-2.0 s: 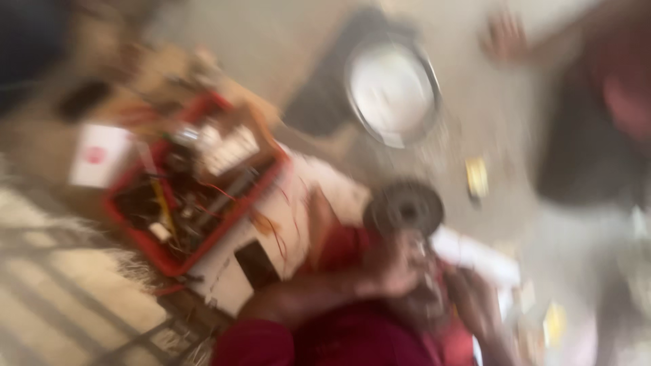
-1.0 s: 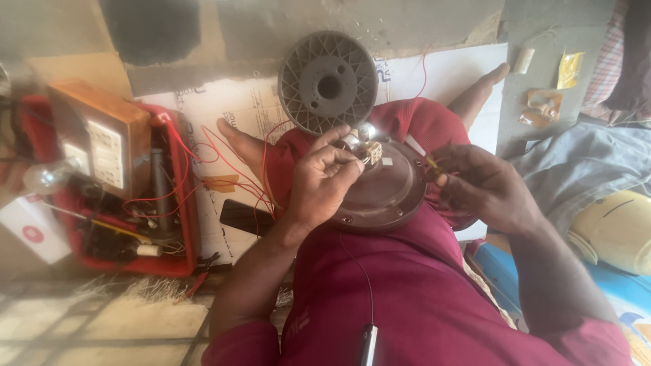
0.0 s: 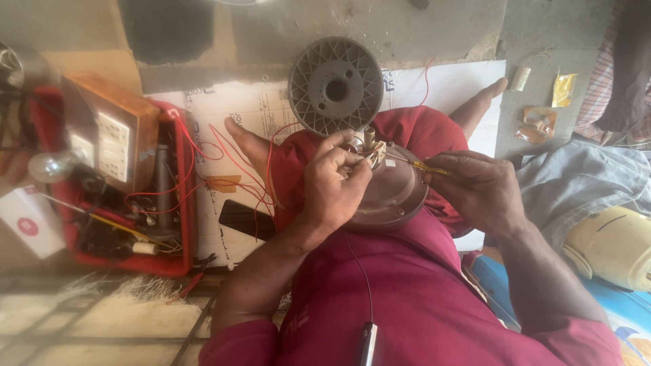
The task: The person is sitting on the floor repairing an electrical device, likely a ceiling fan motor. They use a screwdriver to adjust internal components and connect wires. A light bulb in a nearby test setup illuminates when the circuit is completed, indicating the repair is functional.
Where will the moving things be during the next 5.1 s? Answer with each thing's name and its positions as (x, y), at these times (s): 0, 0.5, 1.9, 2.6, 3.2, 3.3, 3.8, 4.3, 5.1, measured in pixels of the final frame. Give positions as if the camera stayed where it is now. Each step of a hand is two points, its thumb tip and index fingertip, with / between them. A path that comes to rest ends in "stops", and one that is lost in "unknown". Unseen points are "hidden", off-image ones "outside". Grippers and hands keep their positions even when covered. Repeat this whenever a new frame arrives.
small yellow-handled screwdriver: (423, 166) (419, 160) (417, 159) (425, 161) (419, 158) (423, 162) (422, 160) (421, 160) (407, 159)
left hand: (366, 162)/(362, 161) (369, 163)/(363, 162) (377, 156)/(369, 157) (376, 154)/(371, 155) (379, 152)/(373, 156) (378, 152)/(371, 154) (374, 153)/(369, 152) (372, 152)/(368, 151) (364, 156)/(358, 152)
right hand: (429, 177)/(430, 161) (435, 172)/(434, 156) (430, 170)/(430, 156) (428, 171)/(423, 152) (435, 162)/(433, 161) (427, 176)/(421, 152) (425, 167)/(423, 149) (424, 169)/(415, 148) (412, 170)/(415, 158)

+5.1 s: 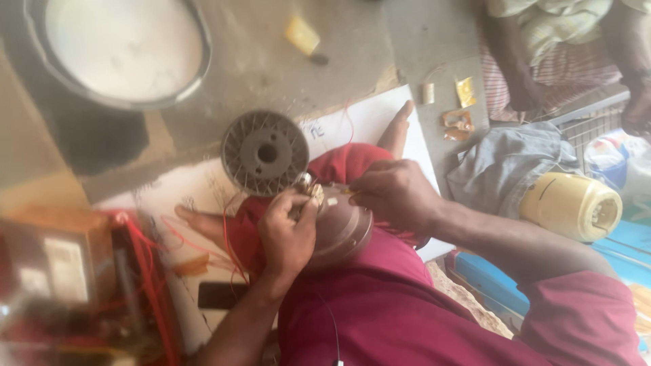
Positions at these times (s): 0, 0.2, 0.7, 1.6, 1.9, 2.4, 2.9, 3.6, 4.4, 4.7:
brown ceiling fan motor: (328, 226) (323, 229) (309, 225) (316, 224) (335, 222) stops
small yellow-handled screwdriver: (348, 192) (342, 192) (325, 191) (330, 190) (354, 188) (358, 190) (350, 158) (338, 163) (330, 178) (340, 180)
left hand: (312, 200)/(307, 199) (305, 203)/(301, 202) (294, 200)/(292, 200) (300, 202)/(297, 200) (315, 200)/(311, 199) (324, 199)/(317, 198) (320, 206)/(313, 193) (321, 207)/(324, 194) (323, 204)/(322, 195) (325, 207)/(328, 194)
right hand: (356, 200)/(354, 190) (348, 197)/(351, 196) (333, 204)/(329, 193) (335, 186)/(330, 188) (365, 194)/(357, 184) (376, 194)/(368, 186) (343, 186)/(341, 171) (329, 184)/(321, 173) (327, 190)/(320, 181) (334, 193)/(328, 185)

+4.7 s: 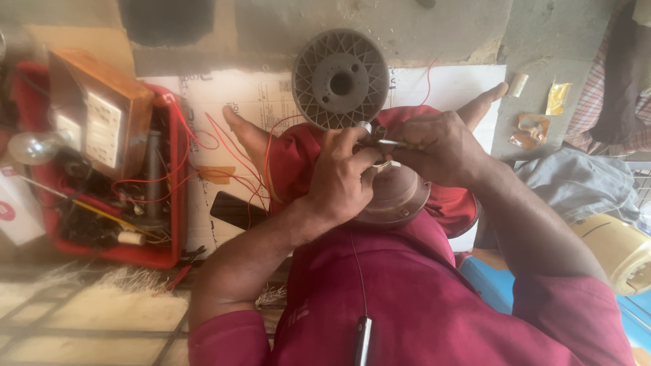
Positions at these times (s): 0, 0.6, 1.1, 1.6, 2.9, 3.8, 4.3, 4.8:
brown ceiling fan motor: (384, 183) (383, 182) (390, 172) (406, 150) (384, 181) (380, 175) (378, 181) (378, 182)
small yellow-handled screwdriver: (404, 144) (413, 156) (418, 138) hidden hidden (448, 151) hidden hidden
left hand: (375, 167)/(385, 154) (379, 162)/(383, 152) (387, 152)/(395, 143) (395, 132)/(400, 119) (381, 162)/(382, 146) (398, 162)/(400, 152) (371, 180)/(377, 172) (370, 182)/(372, 173)
right hand: (392, 155)/(389, 145) (398, 168)/(401, 159) (404, 151)/(405, 148) (418, 125)/(415, 116) (403, 174)/(404, 167) (452, 143)/(451, 146) (398, 162)/(398, 130) (376, 155)/(382, 125)

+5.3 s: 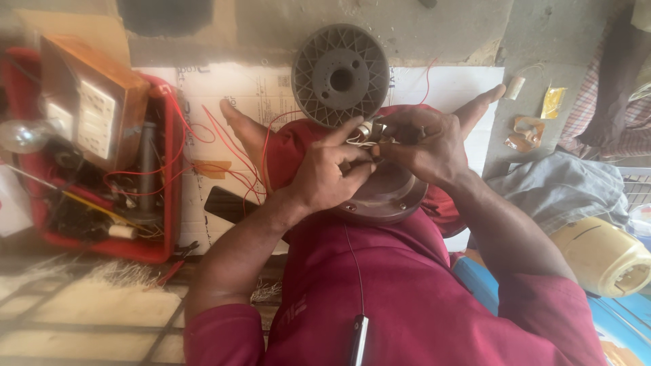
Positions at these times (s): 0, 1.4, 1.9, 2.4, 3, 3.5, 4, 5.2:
small yellow-handled screwdriver: hidden (417, 169) (420, 167) (426, 159) (421, 160) (426, 160) (429, 160) (426, 166)
right hand: (381, 148)/(383, 124) (435, 183)/(433, 170) (431, 179)/(430, 165) (432, 166)/(432, 151) (439, 164)/(436, 156) (440, 160)/(434, 154) (438, 170)/(435, 156) (428, 175)/(425, 160)

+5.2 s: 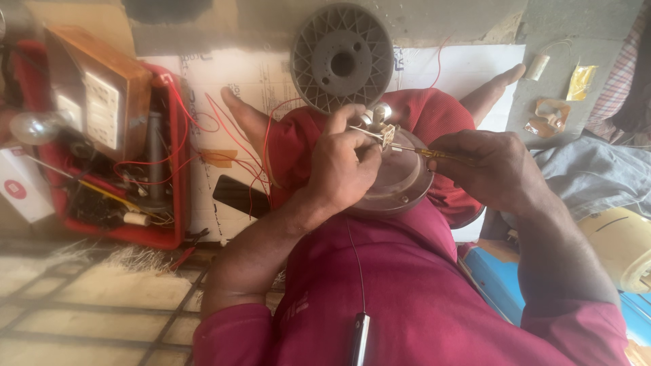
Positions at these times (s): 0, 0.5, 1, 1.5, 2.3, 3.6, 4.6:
small yellow-handled screwdriver: (433, 154) (428, 149) (425, 154) (428, 152) (429, 153) (428, 149) (418, 150)
left hand: (377, 148)/(377, 143) (387, 148)/(381, 142) stops

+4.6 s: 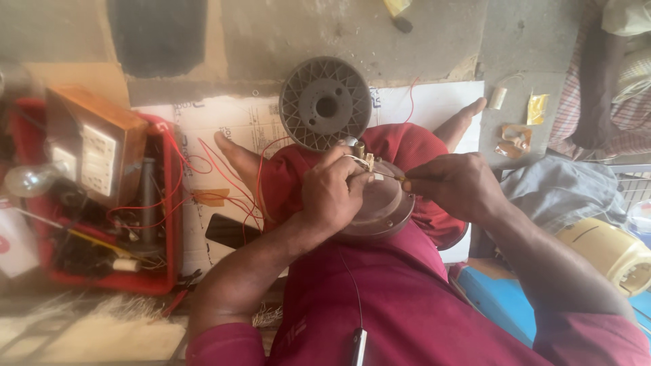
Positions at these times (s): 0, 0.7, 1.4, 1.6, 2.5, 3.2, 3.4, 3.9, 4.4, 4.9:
brown ceiling fan motor: (367, 195) (368, 194) (366, 195) (366, 193) (336, 108) (325, 107) (327, 107) (327, 105) (322, 106) (322, 106)
small yellow-handled screwdriver: (401, 178) (402, 174) (407, 183) (427, 162) (400, 81) (390, 33) (362, 49) (374, 129) (380, 96) (362, 94)
left hand: (373, 176)/(359, 176) (371, 172)/(359, 173) (367, 176)/(357, 174) (355, 175)/(350, 169) (290, 112)/(287, 101) (356, 111)/(312, 69) (350, 102)/(313, 68) (348, 100)/(318, 65) (285, 116)/(262, 89) (197, 121)/(185, 109)
right hand: (412, 187)/(411, 177) (413, 182)/(411, 169) (417, 192)/(408, 179) (415, 174)/(414, 180) (391, 94)/(391, 109) (376, 50)/(373, 44) (363, 57)/(353, 56) (386, 147)/(377, 125) (389, 117)/(389, 94) (380, 95)/(381, 96)

